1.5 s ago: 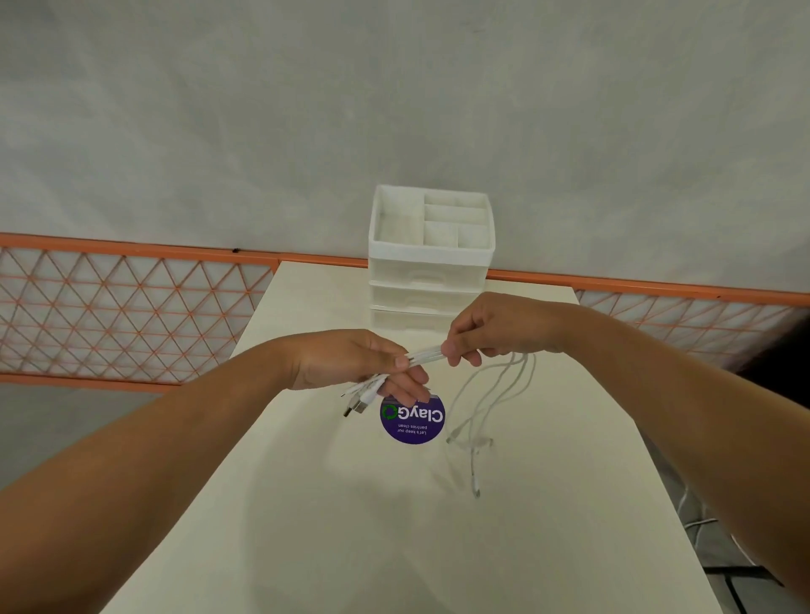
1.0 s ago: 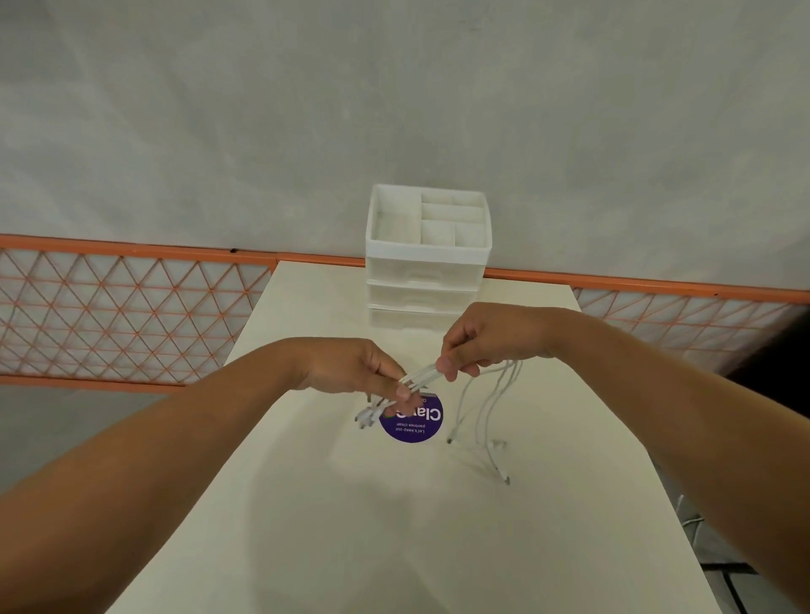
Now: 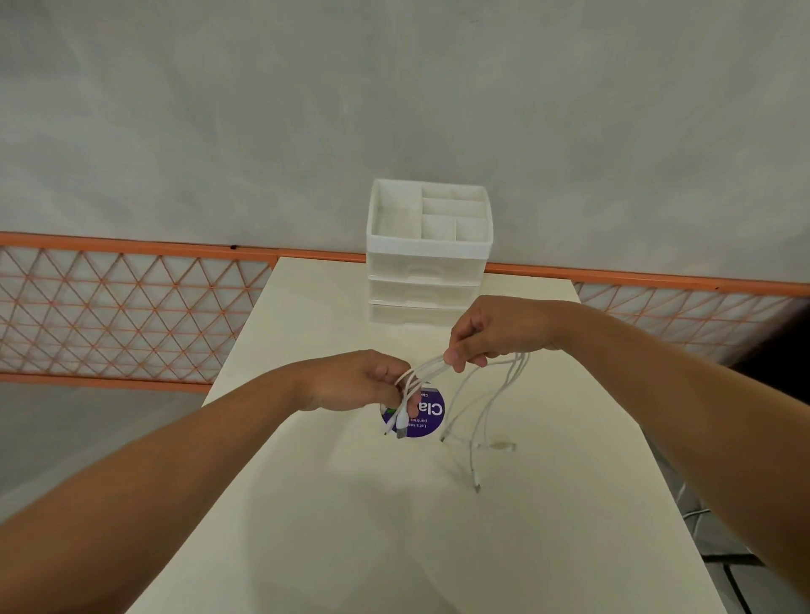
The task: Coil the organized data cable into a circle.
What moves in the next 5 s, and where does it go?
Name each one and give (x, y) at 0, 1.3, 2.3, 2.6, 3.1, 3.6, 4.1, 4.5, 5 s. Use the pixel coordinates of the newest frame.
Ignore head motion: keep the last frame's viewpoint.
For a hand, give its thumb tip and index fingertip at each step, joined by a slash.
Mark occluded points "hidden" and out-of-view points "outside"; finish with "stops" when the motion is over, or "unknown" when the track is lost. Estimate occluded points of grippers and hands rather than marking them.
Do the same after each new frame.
white data cable bundle: (434, 367) (436, 374) (437, 288) (440, 249) (441, 248) (428, 248) (442, 252) (394, 282) (404, 267)
left hand: (400, 403)/(419, 404) (400, 398)/(418, 402) (427, 288)/(442, 319) (418, 240)/(447, 280) (424, 240)/(460, 272) (408, 241)/(439, 276) (427, 224)/(469, 252) (398, 221)/(397, 202) (430, 277)/(440, 226)
right hand: (440, 358)/(453, 372) (442, 364)/(457, 377) (446, 285)/(473, 303) (457, 250)/(438, 216) (448, 247)/(433, 242) (441, 247)/(422, 247) (443, 260)/(440, 294) (403, 287)/(399, 318) (406, 329)/(411, 345)

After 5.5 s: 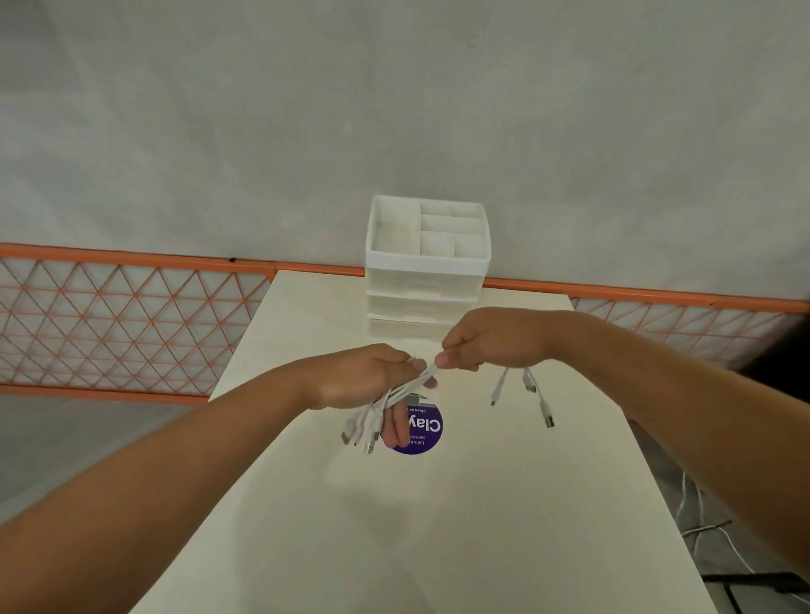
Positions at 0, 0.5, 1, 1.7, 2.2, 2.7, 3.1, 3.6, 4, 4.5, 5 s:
white data cable bundle: (408, 387) (403, 366) (418, 368) (405, 331) (386, 333) (394, 307) (390, 330) (404, 383) (406, 395) (415, 369) (420, 353)
left hand: (426, 358)/(430, 392) (402, 341)/(393, 388) (413, 332)/(409, 372) (386, 279)/(426, 313) (401, 298)/(426, 319) (411, 307)/(410, 274) (404, 342)/(414, 303) (418, 333)/(430, 382) (415, 352)/(441, 380) (398, 330)/(418, 361) (409, 336)/(433, 327)
right hand: (430, 355)/(474, 366) (410, 330)/(436, 356) (423, 330)/(431, 371) (408, 327)/(400, 344) (388, 360)/(389, 382) (395, 376)/(391, 364) (402, 379)/(407, 396) (396, 360)/(417, 373) (394, 365)/(419, 382) (405, 332)/(421, 349) (420, 316)/(424, 328)

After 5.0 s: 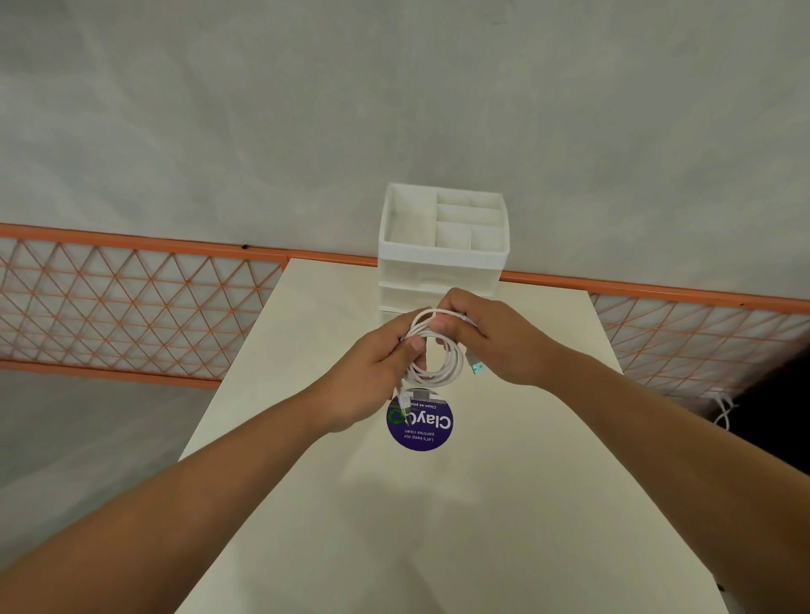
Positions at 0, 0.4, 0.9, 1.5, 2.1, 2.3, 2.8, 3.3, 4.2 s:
white data cable bundle: (433, 352) (428, 346) (419, 352) (413, 361) (420, 351) (418, 352) (421, 361) (436, 366) (439, 364)
left hand: (421, 334)/(447, 325) (416, 330)/(431, 327) (411, 329)/(423, 332) (412, 339)/(420, 348) (409, 331)/(414, 338) (406, 331)/(416, 338) (414, 340)/(419, 347) (431, 354)/(431, 353) (432, 349)/(425, 348)
right hand: (433, 314)/(438, 326) (436, 311)/(424, 315) (440, 329)/(427, 344) (439, 341)/(437, 355) (430, 345)/(407, 348) (437, 350)/(418, 358) (438, 360)/(416, 357) (439, 365)/(424, 359) (448, 342)/(427, 346)

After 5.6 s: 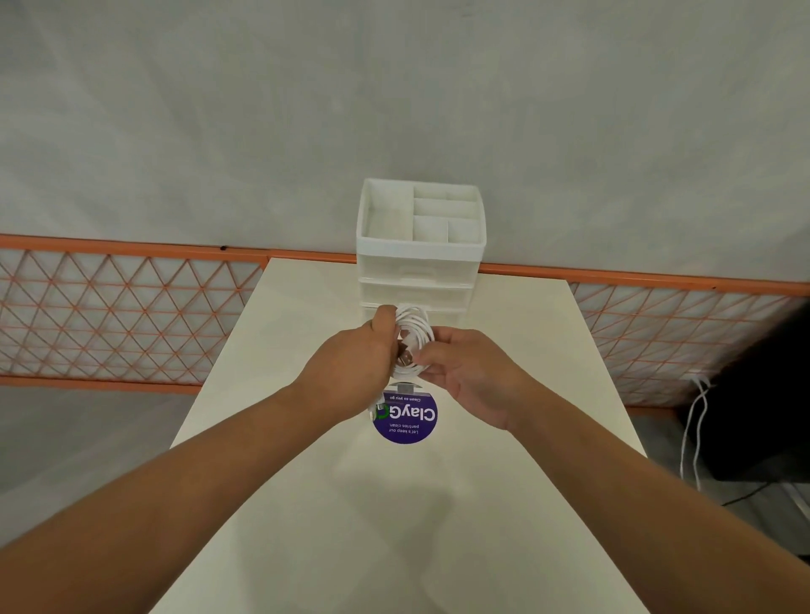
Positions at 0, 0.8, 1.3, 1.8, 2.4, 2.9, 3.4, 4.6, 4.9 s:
white data cable bundle: (411, 342) (412, 345) (407, 345) (418, 346) (419, 342) (423, 345) (424, 343) (426, 335) (423, 320)
left hand: (394, 341)/(390, 319) (405, 327)/(410, 328) (399, 324)/(396, 335) (413, 336)/(418, 310) (414, 321)/(413, 325) (417, 324)/(412, 336) (415, 318)/(418, 336) (413, 300)/(427, 282) (410, 286)/(422, 265)
right hand: (411, 361)/(396, 346) (421, 347)/(402, 352) (420, 349)/(403, 340) (437, 343)/(423, 356) (434, 331)/(413, 337) (419, 331)/(413, 341) (405, 328)/(409, 310) (429, 314)/(446, 338) (415, 296)/(412, 298)

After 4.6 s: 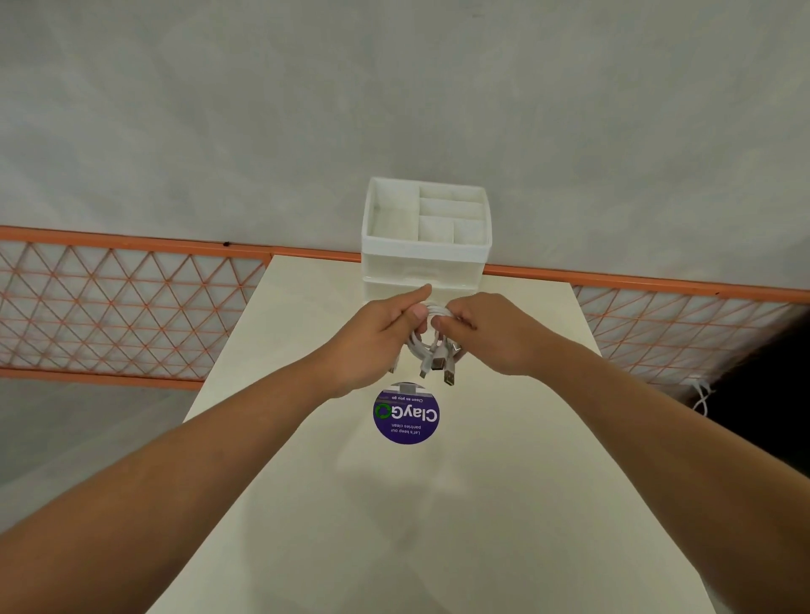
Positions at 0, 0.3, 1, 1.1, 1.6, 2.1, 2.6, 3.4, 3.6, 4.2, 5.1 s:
white data cable bundle: (433, 337) (430, 322) (427, 328) (428, 323) (429, 331) (433, 342) (434, 331) (430, 323) stops
left hand: (421, 301)/(434, 283) (418, 287)/(430, 266) (421, 293)/(445, 287) (420, 289)/(438, 288) (418, 305)/(426, 262) (425, 327)/(432, 256) (428, 311)/(417, 325) (423, 300)/(430, 311) (422, 301)/(432, 307) (427, 299)/(425, 301) (422, 304)/(427, 319)
right hand: (436, 315)/(453, 340) (423, 297)/(420, 299) (422, 307)/(411, 303) (428, 298)/(413, 294) (430, 302)/(429, 315) (435, 328)/(428, 325) (434, 310)/(449, 328) (432, 313)/(437, 309) (432, 310)/(430, 305) (433, 289)/(425, 302) (440, 301)/(439, 313)

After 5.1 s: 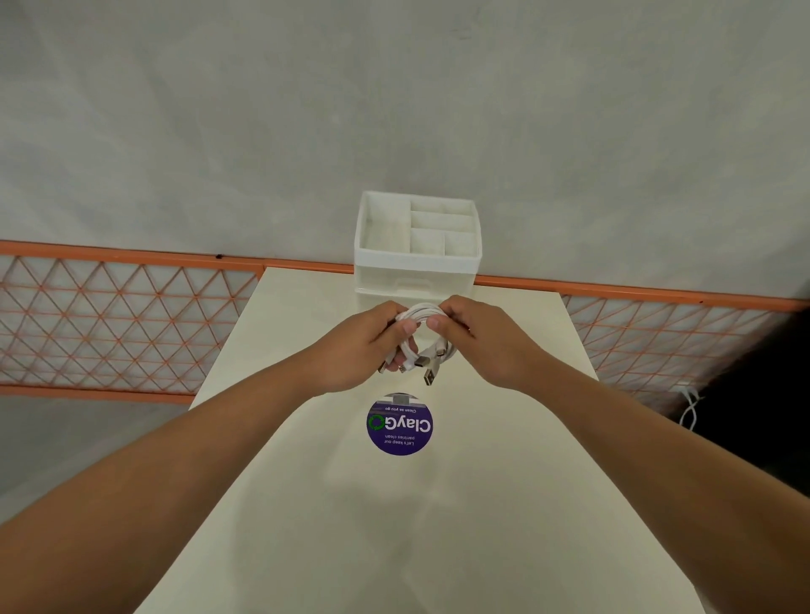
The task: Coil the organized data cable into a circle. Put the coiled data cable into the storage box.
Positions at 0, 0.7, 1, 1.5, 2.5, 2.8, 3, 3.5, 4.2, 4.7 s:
white data cable bundle: (424, 335) (421, 330) (405, 350) (367, 312) (338, 302) (338, 308) (338, 313) (348, 306) (409, 325) (413, 336)
clear plastic storage box drawer: (412, 303) (412, 303) (412, 303) (412, 303) (407, 320) (409, 332) stops
left hand: (414, 315)/(419, 330) (401, 310)/(406, 321) (388, 327)/(393, 338) (347, 299)/(355, 309) (320, 293)/(331, 301) (320, 299)/(333, 307) (320, 302)/(332, 309) (328, 296)/(341, 302) (402, 309)/(402, 325) (407, 319)/(406, 326)
right hand: (431, 312)/(431, 324) (439, 304)/(430, 308) (428, 338)/(421, 333) (416, 327)/(413, 329) (412, 337)/(410, 330) (412, 354)/(409, 346) (413, 356)/(410, 350) (414, 358)/(408, 353) (442, 355)/(479, 331) (440, 352)/(470, 338)

